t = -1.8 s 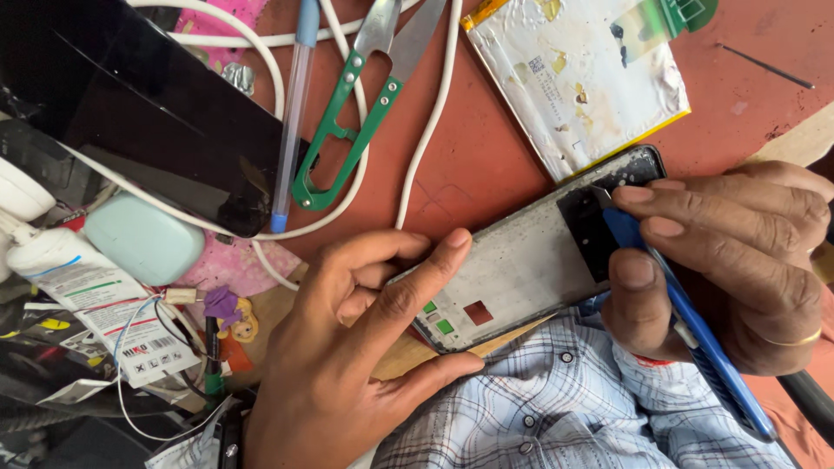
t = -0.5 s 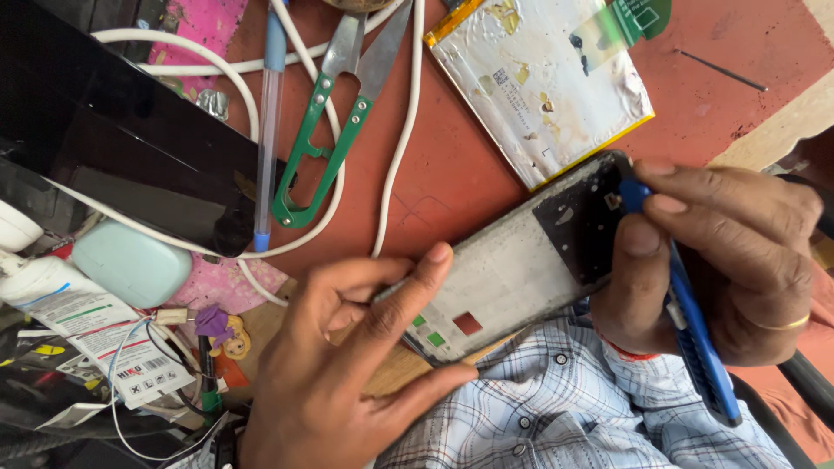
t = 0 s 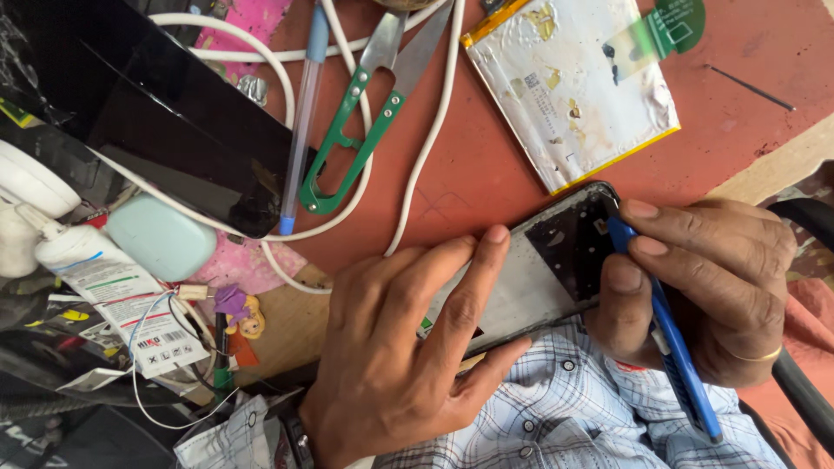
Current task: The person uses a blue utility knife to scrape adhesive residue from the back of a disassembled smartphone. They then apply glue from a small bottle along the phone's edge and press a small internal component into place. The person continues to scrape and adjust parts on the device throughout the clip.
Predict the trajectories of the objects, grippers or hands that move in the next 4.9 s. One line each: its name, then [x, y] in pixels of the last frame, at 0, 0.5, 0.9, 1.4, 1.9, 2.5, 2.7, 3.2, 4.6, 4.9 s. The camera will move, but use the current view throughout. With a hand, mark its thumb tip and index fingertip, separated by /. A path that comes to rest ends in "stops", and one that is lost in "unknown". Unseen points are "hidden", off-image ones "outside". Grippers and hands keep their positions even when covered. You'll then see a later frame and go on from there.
disassembled smartphone frame: [519, 276] [514, 269] [509, 270] [511, 273] [504, 269] [502, 273] [499, 275] [494, 277] [492, 285] [486, 283]
blue utility knife: [665, 323] [660, 317] [633, 320] [610, 333] [603, 332] [634, 340] [590, 361] [589, 364] [650, 347] [637, 340]
left hand: [522, 339]/[497, 236] [514, 334]/[492, 231] [510, 336]/[489, 234] [508, 336]/[488, 237] [502, 331]/[484, 231] [496, 340]/[478, 240] [495, 337]/[478, 232] [494, 339]/[471, 235] [488, 346]/[462, 240] [484, 343]/[458, 237]
right hand: [621, 250]/[656, 249] [620, 246]/[650, 240] [593, 257]/[618, 256] [547, 269]/[568, 260] [554, 250]/[574, 249] [586, 272]/[600, 268] [550, 289]/[562, 283] [555, 298]/[561, 289] [602, 272]/[637, 270] [592, 257]/[615, 249]

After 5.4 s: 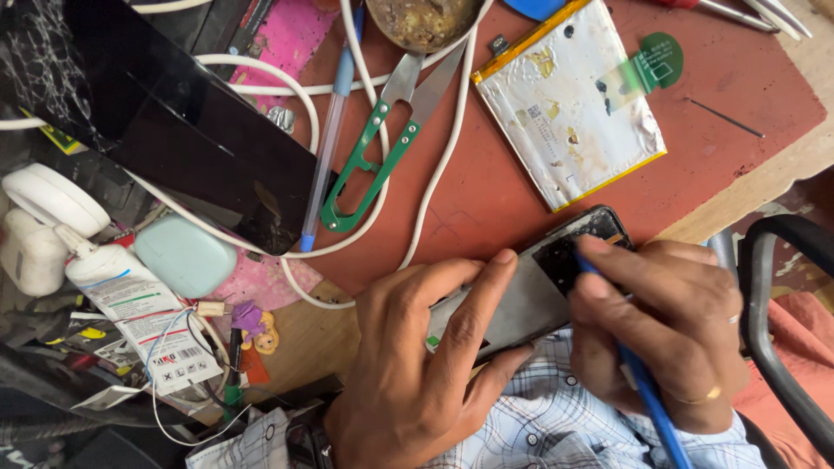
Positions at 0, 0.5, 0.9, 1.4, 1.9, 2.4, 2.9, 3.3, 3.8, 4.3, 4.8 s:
disassembled smartphone frame: [524, 292] [523, 293] [524, 295] [529, 301] [529, 300] [533, 298] [520, 280] [516, 292] [474, 314] [459, 448] [502, 421]
blue utility knife: [633, 362] [646, 360] [658, 357] [633, 397] [626, 395] [770, 345] [639, 285] [643, 336] [649, 394] outside outside
left hand: [516, 342]/[504, 255] [521, 343]/[505, 262] [521, 347]/[505, 266] [519, 347]/[508, 270] [520, 344]/[509, 269] [519, 343]/[504, 267] [511, 324]/[498, 246] [502, 340]/[487, 254] [491, 373]/[358, 287] [414, 446]/[367, 334] [429, 431]/[422, 455]
right hand: [595, 278]/[613, 288] [601, 280]/[621, 288] [595, 271]/[619, 277] [554, 306]/[585, 307] [563, 298]/[590, 297] [755, 297]/[788, 260] [579, 252]/[583, 202] [805, 261]/[772, 255] [582, 324]/[609, 283] [526, 430]/[496, 394] [563, 452]/[569, 411]

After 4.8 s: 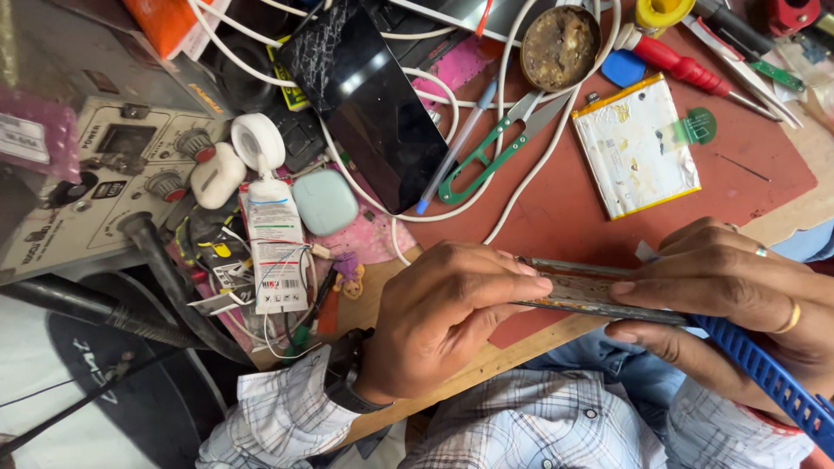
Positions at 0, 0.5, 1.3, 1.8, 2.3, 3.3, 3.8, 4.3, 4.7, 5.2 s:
disassembled smartphone frame: [584, 292] [578, 287] [576, 284] [581, 283] [582, 285] [614, 326] [604, 341] [576, 283] [582, 263] [590, 270]
blue utility knife: [753, 362] [758, 347] [760, 330] [761, 329] [762, 329] [741, 92] stops
small glue bottle with long nozzle: hidden hidden hidden hidden hidden hidden hidden hidden [815, 295] [802, 341]
left hand: [525, 301]/[538, 283] [543, 318]/[552, 290] [535, 311]/[552, 288] [537, 319]/[564, 293] [542, 311]/[557, 284] [522, 329]/[556, 319] [535, 345]/[560, 329] [517, 292]/[523, 262] [518, 277]/[527, 251] [524, 296]/[531, 271]
right hand: [620, 337]/[633, 291] [626, 341]/[639, 306] [623, 334]/[639, 300] [624, 337]/[634, 306] [630, 325]/[648, 293] outside unknown

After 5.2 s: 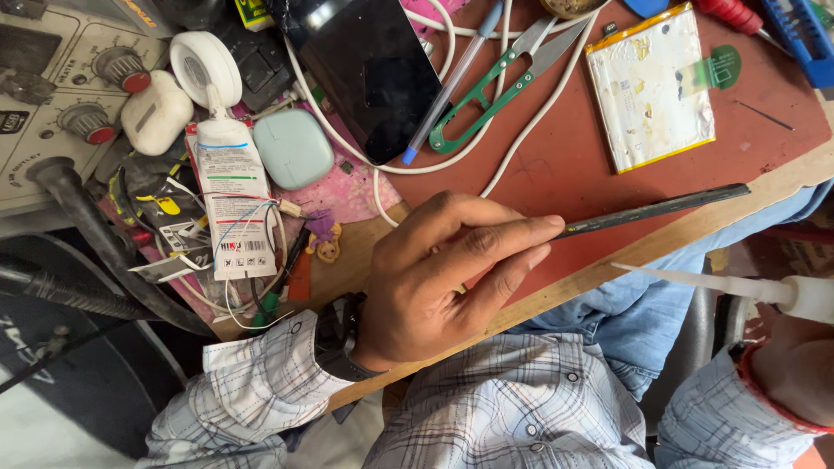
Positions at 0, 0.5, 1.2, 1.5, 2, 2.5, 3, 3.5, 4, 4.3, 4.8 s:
disassembled smartphone frame: [623, 218] [606, 212] [574, 195] [576, 197] [577, 198] [577, 199] [577, 198] [576, 197] [581, 191] stops
small glue bottle with long nozzle: [805, 297] [765, 325] [717, 320] [708, 319] [708, 317] [707, 318] [707, 316] [731, 289] [716, 208] [707, 200] [702, 207]
left hand: [538, 249]/[552, 218] [519, 233]/[539, 201] [500, 210]/[512, 184] stops
right hand: [796, 295]/[806, 281] [768, 321]/[775, 303] [726, 333]/[729, 310] [726, 337]/[729, 312] [734, 343]/[735, 313] [745, 345]/[740, 312] [756, 344]/[748, 306] [749, 338]/[738, 296] [731, 303]/[713, 263] [725, 292]/[704, 250] [724, 275]/[694, 234]

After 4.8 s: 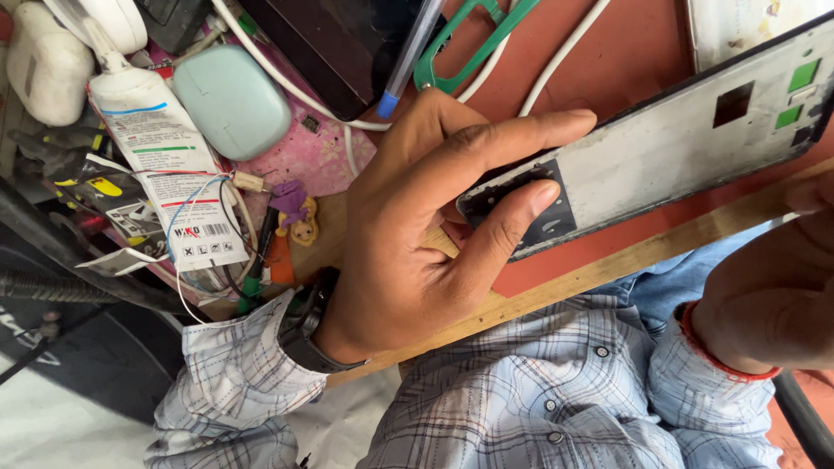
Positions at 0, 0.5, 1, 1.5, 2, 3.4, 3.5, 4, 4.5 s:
disassembled smartphone frame: [654, 150] [656, 149] [659, 146] [657, 149] [648, 138] stops
small glue bottle with long nozzle: [826, 153] [817, 165] [819, 169] [811, 170] hidden hidden hidden hidden hidden
left hand: [551, 191]/[562, 131] [554, 187]/[549, 138] [548, 184]/[566, 128] [550, 179]/[569, 131] [549, 162]/[563, 113] stops
right hand: outside/[806, 193] outside/[793, 175] outside/[791, 170] outside/[779, 171] unknown

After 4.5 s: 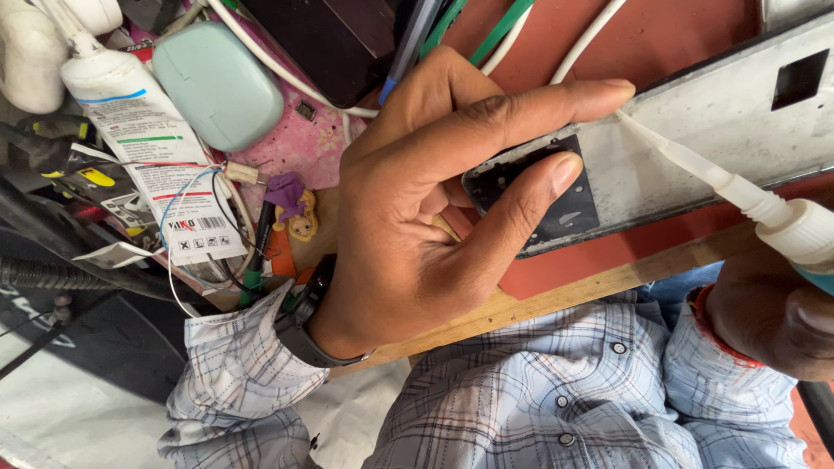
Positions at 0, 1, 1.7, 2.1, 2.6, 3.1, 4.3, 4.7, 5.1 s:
disassembled smartphone frame: [688, 141] [696, 138] [698, 135] stops

